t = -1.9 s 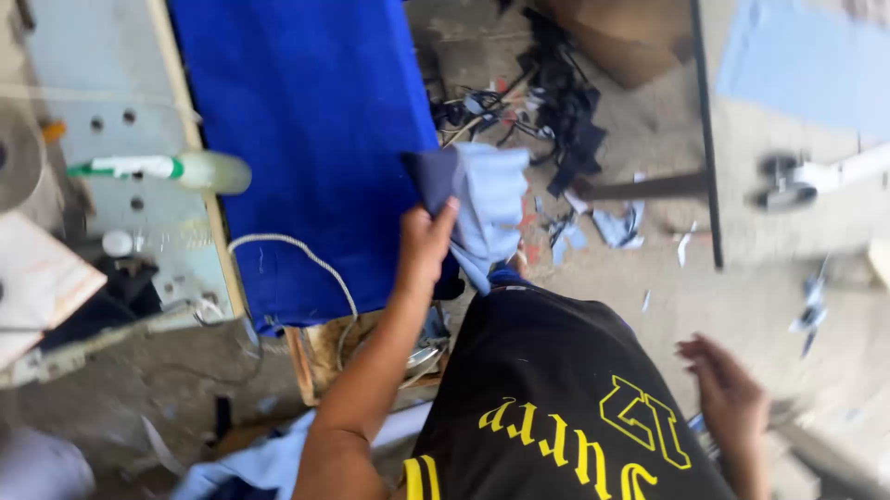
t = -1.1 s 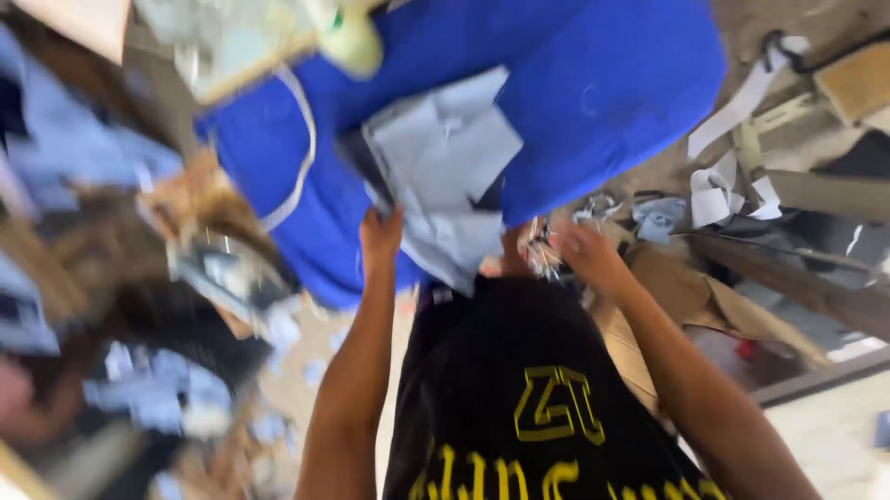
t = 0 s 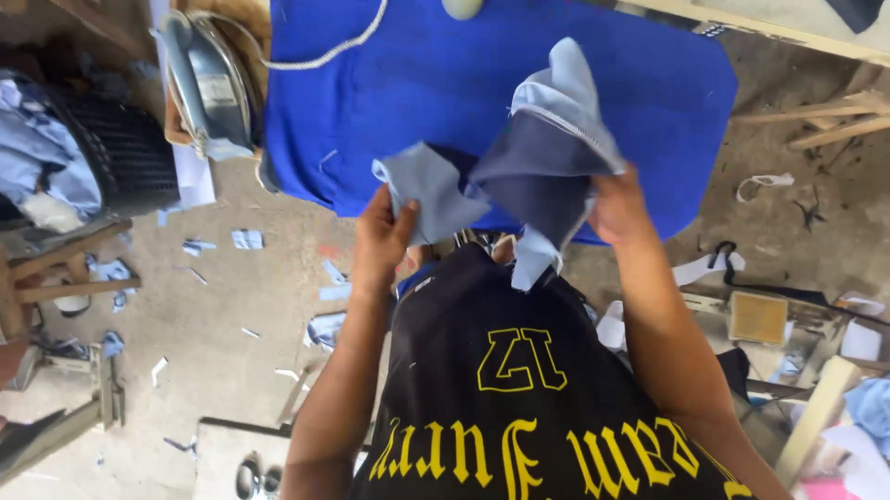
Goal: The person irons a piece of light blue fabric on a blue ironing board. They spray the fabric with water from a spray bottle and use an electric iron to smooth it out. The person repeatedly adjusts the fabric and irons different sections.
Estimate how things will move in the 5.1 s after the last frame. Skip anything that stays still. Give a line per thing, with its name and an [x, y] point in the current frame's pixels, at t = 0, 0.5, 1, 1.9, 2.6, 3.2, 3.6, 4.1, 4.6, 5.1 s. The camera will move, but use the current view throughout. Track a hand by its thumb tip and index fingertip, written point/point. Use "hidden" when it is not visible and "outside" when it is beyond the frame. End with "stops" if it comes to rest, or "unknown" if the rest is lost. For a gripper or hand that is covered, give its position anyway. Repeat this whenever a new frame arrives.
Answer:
light blue and navy fabric panel: [431, 192] [364, 125] [340, 49] [325, 33] [334, 71] [555, 184] [555, 196] [553, 195] [563, 190] [535, 226]
light blue and navy fabric panel: [549, 160] [545, 152] [396, 73] [386, 70] [603, 170] [659, 280] [629, 334] outside outside outside
left hand: [411, 202]/[407, 184] [362, 141]/[337, 115] [370, 104]/[365, 88] [370, 95]/[379, 104] [351, 125]/[355, 103] [492, 226]/[504, 190] [447, 187]/[455, 158] [426, 158]/[430, 149] [433, 164]/[435, 161] [394, 238]/[401, 228]
right hand: [583, 156]/[573, 149] [539, 188]/[561, 196] [355, 148]/[376, 136] [395, 156]/[408, 141] [704, 213]/[707, 216] [699, 335]/[696, 340] [638, 409]/[627, 421] outside [617, 300]/[640, 301] [591, 204]/[623, 174]

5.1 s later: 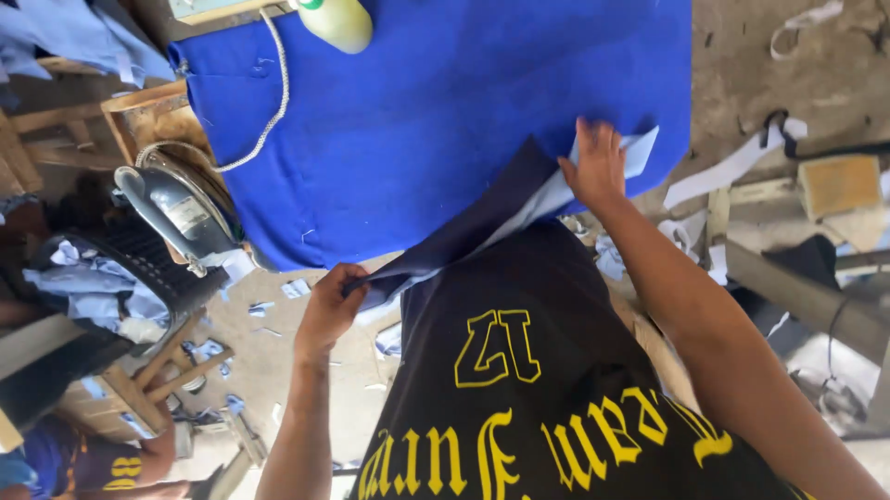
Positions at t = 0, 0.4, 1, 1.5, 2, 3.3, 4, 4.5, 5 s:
light blue and navy fabric panel: [501, 215] [462, 160] [474, 94] outside [476, 98] [476, 135] [473, 129] [478, 138] [478, 138]
spray bottle with green and white trigger: [334, 19] [334, 19] [334, 19] [334, 19] [334, 19] [334, 19] [334, 19] [334, 19] [375, 48]
left hand: [365, 287]/[367, 274] [300, 169]/[294, 161] [389, 141]/[363, 142] [212, 20]/[213, 34] [329, 174]/[325, 176] [401, 163]/[379, 129] [422, 174]/[411, 139] [328, 245]/[291, 231] [291, 247]/[258, 220]
right hand: [560, 160]/[581, 117] [618, 70]/[615, 67] [635, 129]/[634, 125] outside [615, 115]/[614, 102] [490, 167]/[510, 104] [475, 167]/[480, 107] [324, 46]/outside outside

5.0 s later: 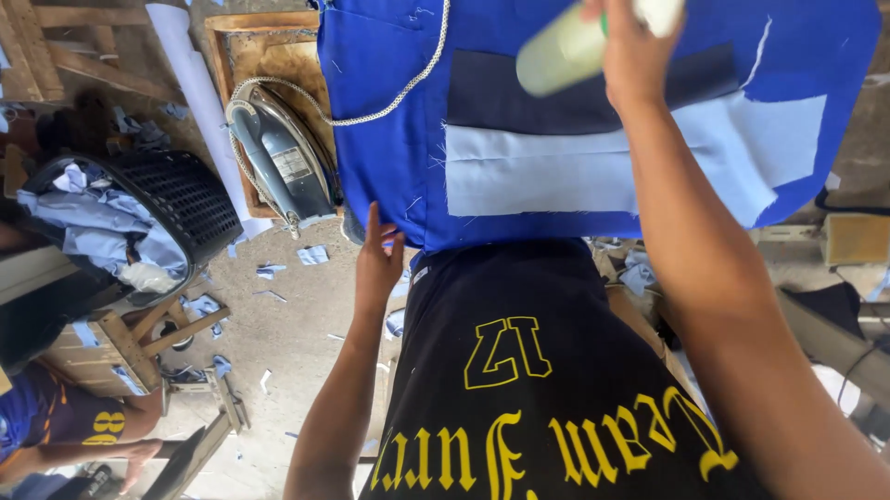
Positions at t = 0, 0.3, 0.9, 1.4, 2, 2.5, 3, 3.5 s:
spray bottle with green and white trigger: [577, 49] [567, 223] [501, 264] [470, 295] [516, 294] [562, 269] [594, 259] [534, 257]
left hand: [405, 239]/[376, 205] [533, 269]/[533, 194] [450, 303]/[428, 266] [386, 361]/[368, 349] [380, 347]/[364, 336] [379, 347]/[364, 334] [375, 347]/[364, 334] [375, 339]/[361, 328]
right hand: outside [621, 175]/[593, 176] [539, 217]/[528, 219] [485, 240]/[484, 245] [553, 246]/[546, 255] [625, 236]/[611, 242] [665, 226]/[655, 238] [585, 203]/[574, 214]

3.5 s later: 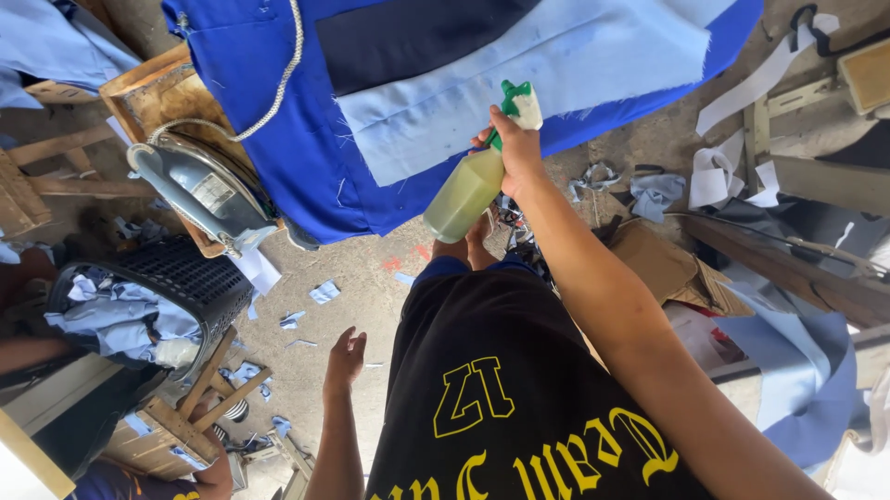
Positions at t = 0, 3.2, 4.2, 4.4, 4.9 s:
spray bottle with green and white trigger: [473, 186] [561, 75] [253, 49] outside outside
right hand: [489, 104]/[488, 122] outside/[571, 7] [282, 104]/outside [413, 97]/[438, 42] [620, 71]/[650, 50]

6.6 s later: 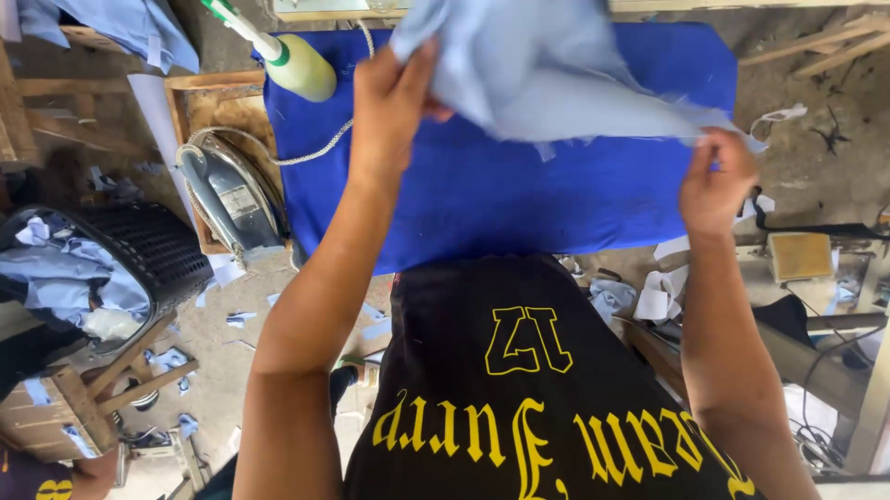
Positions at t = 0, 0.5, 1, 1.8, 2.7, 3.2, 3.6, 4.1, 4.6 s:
light blue and navy fabric panel: [549, 76] [511, 164] [501, 173] [507, 174] [497, 169] [492, 180] stops
spray bottle with green and white trigger: [293, 62] [293, 62] [293, 62] [293, 62] [293, 62] [277, 57] [310, 105] [436, 263] [419, 286]
left hand: [434, 49]/[443, 52] [368, 215]/[363, 207] [424, 229]/[429, 209] [401, 182]/[398, 159] [418, 143]/[412, 114] [346, 249]/[347, 235] [305, 206]/[273, 169] [418, 291]/[425, 248] [397, 297]/[395, 256]
right hand: [704, 142]/[698, 138] [561, 222]/[562, 218] [582, 217]/[598, 191] [601, 211]/[622, 189] [560, 138]/[599, 99] [259, 77]/[248, 0] [277, 73]/[294, 54] [453, 223]/[455, 220] [467, 236]/[454, 242]

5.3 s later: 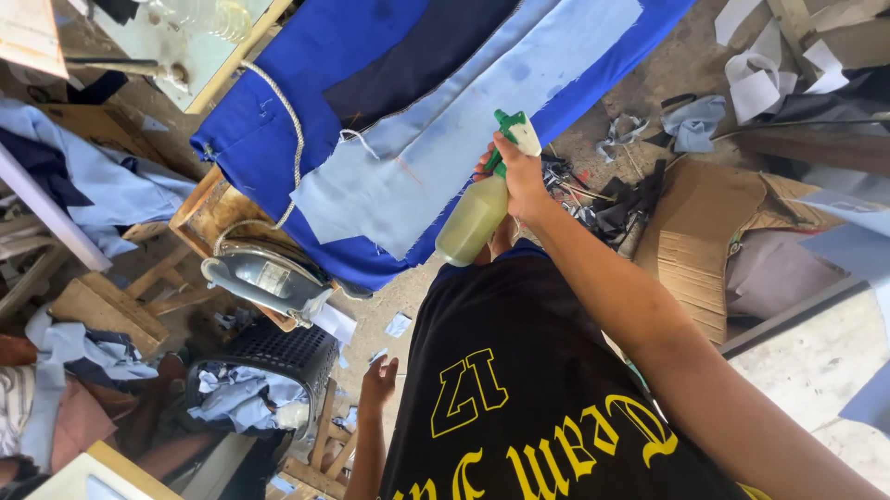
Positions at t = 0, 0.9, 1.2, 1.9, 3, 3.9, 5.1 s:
spray bottle with green and white trigger: [478, 211] [531, 133] [547, 104] [539, 104] [447, 204] [403, 245] [456, 219]
left hand: [398, 354]/[386, 351] [372, 330]/[366, 325] [364, 312]/[361, 307] [396, 298]/[391, 296] [377, 358]/[372, 354] [370, 381]/[369, 376] [377, 351]/[372, 347]
right hand: [494, 133]/[488, 148] [578, 43]/[568, 64] [601, 13]/[590, 35] outside/[567, 13] [447, 123]/[450, 140] [389, 178]/[394, 194] [454, 143]/[456, 153]

